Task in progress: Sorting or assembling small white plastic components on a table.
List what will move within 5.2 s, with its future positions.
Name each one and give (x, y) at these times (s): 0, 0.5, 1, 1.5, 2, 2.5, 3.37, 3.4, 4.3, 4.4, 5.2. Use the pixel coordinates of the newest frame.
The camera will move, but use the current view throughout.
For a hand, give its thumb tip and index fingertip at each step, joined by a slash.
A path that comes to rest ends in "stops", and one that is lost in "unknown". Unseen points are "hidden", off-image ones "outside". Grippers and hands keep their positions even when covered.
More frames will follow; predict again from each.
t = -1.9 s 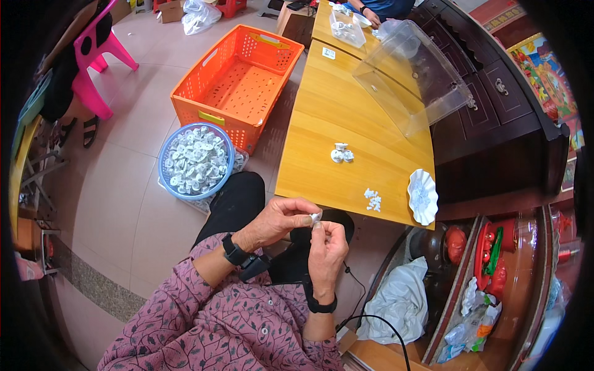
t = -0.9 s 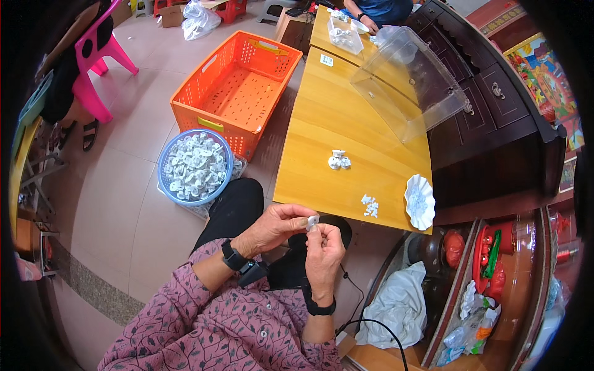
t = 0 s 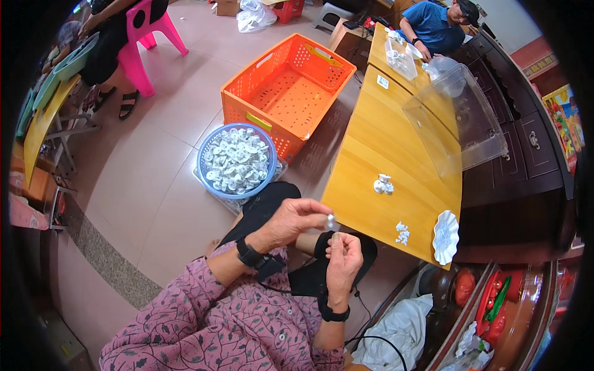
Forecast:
round white plastic component: (379, 185) (379, 185) (376, 186) (350, 214) (355, 214) (352, 216) (350, 215) (349, 215) (346, 230) (348, 228) (361, 242)
left hand: (325, 219)/(330, 213) (243, 156)/(239, 152) (305, 187)/(306, 179) (339, 222)/(358, 205) (344, 214)/(353, 208) (344, 219)/(357, 212) (341, 220)/(351, 210) (342, 220)/(351, 211) (344, 234)/(346, 229) (346, 232)/(348, 228) (354, 236)/(363, 233)
right hand: (337, 236)/(335, 239) (356, 238)/(358, 240) (372, 204)/(377, 186) (353, 216)/(354, 208) (376, 262)/(377, 254) (339, 296)/(335, 288) (307, 303)/(300, 296) (308, 303)/(301, 295) (388, 251)/(395, 244) (388, 248)/(396, 240) (378, 250)/(376, 248)

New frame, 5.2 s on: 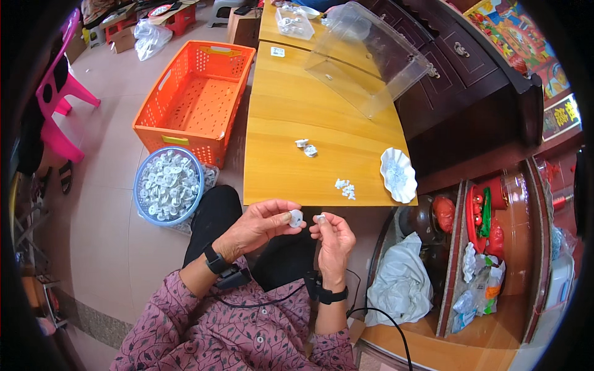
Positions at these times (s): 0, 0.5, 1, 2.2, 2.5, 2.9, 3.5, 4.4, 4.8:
round white plastic component: (295, 218) (286, 219) hidden (282, 230) (281, 230) (284, 227) (285, 219) (283, 222) (282, 225)
tiny white plastic pin: (321, 217) hidden hidden hidden (291, 220) (293, 220) hidden hidden hidden
tiny white plastic pin: hidden (325, 196) (318, 193) (312, 191) stops
right hand: (323, 217)/(322, 216) (329, 198)/(332, 199) (326, 198)/(329, 199) (290, 220)/(292, 211) (290, 224)/(292, 210) (294, 222)/(295, 223) (295, 224)/(299, 226) (290, 227)/(296, 227) (287, 229)/(293, 228)

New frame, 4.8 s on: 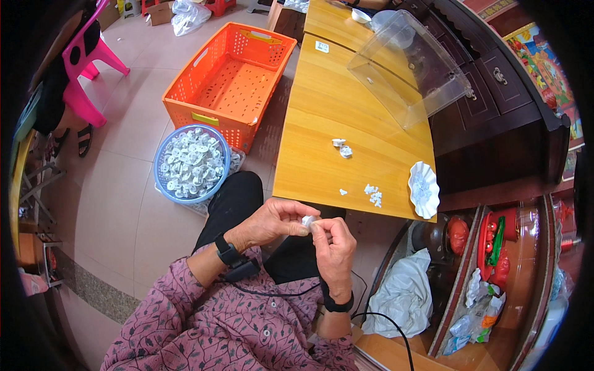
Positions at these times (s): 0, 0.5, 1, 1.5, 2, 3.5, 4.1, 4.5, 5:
round white plastic component: (308, 222) (307, 222) (307, 217) (308, 219) (303, 217) (290, 212) hidden hidden hidden
round white plastic component: (346, 151) (346, 151) (346, 151) (346, 151) (346, 151) (346, 151) (346, 151) (342, 154) (314, 193)
left hand: (307, 232)/(318, 215) (306, 231)/(317, 214) (302, 223)/(312, 207) (303, 226)/(313, 209) (301, 222)/(309, 210) (285, 218)/(293, 201) (184, 158)/(179, 154) (223, 154)/(221, 146) (307, 197)/(315, 185)
right hand: (313, 226)/(319, 226) (313, 224)/(318, 225) (316, 222)/(318, 227) (315, 223)/(316, 227) (308, 223)/(308, 226) (303, 213)/(306, 214) (355, 161)/(357, 149) (347, 157)/(352, 152) (317, 196)/(316, 193)

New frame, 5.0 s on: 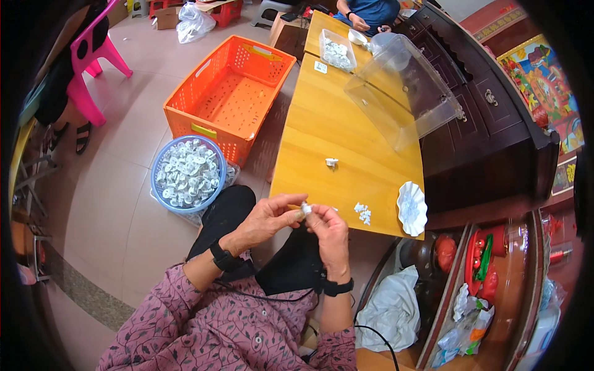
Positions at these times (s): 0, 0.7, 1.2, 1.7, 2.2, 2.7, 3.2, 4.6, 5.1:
round white plastic component: (306, 210) (294, 220) (293, 222) (292, 223) (290, 222) (290, 221) (293, 222) (298, 227) (299, 228)
tiny white plastic pin: (335, 210) (335, 210) (335, 210) (335, 210) (323, 207) (317, 214) stops
tiny white plastic pin: hidden hidden hidden hidden (323, 207) (316, 216) (313, 217) (304, 230) hidden
left hand: (299, 213)/(307, 201) (292, 216)/(300, 212) (290, 217)/(298, 213) (290, 218)/(297, 215) (289, 218)/(296, 214) (282, 212)/(294, 211) (284, 213)/(296, 211) (289, 224)/(299, 217) (291, 227)/(298, 218)
right hand: (309, 212)/(308, 209) (333, 224)/(335, 209) (334, 225)/(335, 210) (327, 223)/(324, 207) (315, 222)/(319, 207) (314, 221)/(314, 219) (315, 223)/(317, 217) (305, 233)/(308, 233) (304, 232)/(307, 234)

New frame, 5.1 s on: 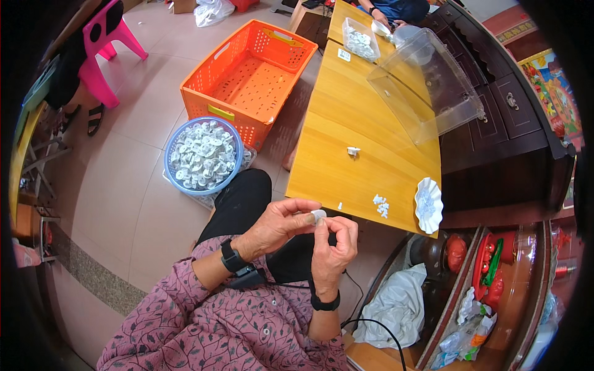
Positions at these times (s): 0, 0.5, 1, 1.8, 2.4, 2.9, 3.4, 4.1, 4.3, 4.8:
round white plastic component: (318, 216) (316, 218) (313, 216) (305, 207) hidden hidden hidden hidden hidden hidden
round white plastic component: (354, 151) (354, 151) (354, 151) (354, 151) (354, 151) (348, 158) (327, 181) hidden hidden hidden
left hand: (310, 215)/(317, 206) (310, 217)/(316, 208) (308, 218)/(314, 210) (299, 208)/(304, 203) (218, 151)/(221, 150) (213, 153)/(213, 152) (281, 173)/(284, 171) (308, 183)/(310, 178) (305, 179)/(307, 176) (314, 177)/(308, 177)
right hand: (322, 221)/(326, 223) (321, 223)/(325, 222) (315, 219)/(319, 221) (306, 213)/(309, 212) (356, 182)/(359, 168) (353, 168)/(354, 157) (348, 172)/(348, 164) (354, 217)/(356, 213) (368, 243)/(369, 239) (332, 263)/(331, 262)

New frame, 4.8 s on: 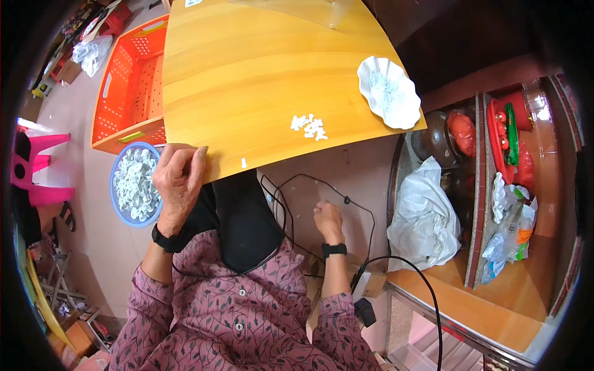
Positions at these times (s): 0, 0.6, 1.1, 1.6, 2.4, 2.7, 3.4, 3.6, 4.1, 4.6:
round white plastic component: hidden hidden hidden hidden (286, 212) (239, 225) (191, 211) (186, 210) (180, 211) (188, 218)
left hand: (201, 150)/(195, 155) (187, 164)/(183, 165) (201, 173)/(196, 170) (199, 165)/(196, 166) (260, 213)/(257, 190) (259, 218)/(257, 203) (208, 194)/(227, 180) (204, 192)/(225, 178) (207, 196)/(220, 178) (218, 200)/(226, 183)
right hand: (318, 206)/(318, 205) (286, 238)/(289, 241) (283, 218)/(283, 221) (297, 229)/(296, 229) (303, 215)/(307, 209) (260, 215)/(267, 208) (259, 167)/(255, 155) (262, 168)/(258, 157) (259, 174)/(260, 169) (240, 195)/(239, 189)

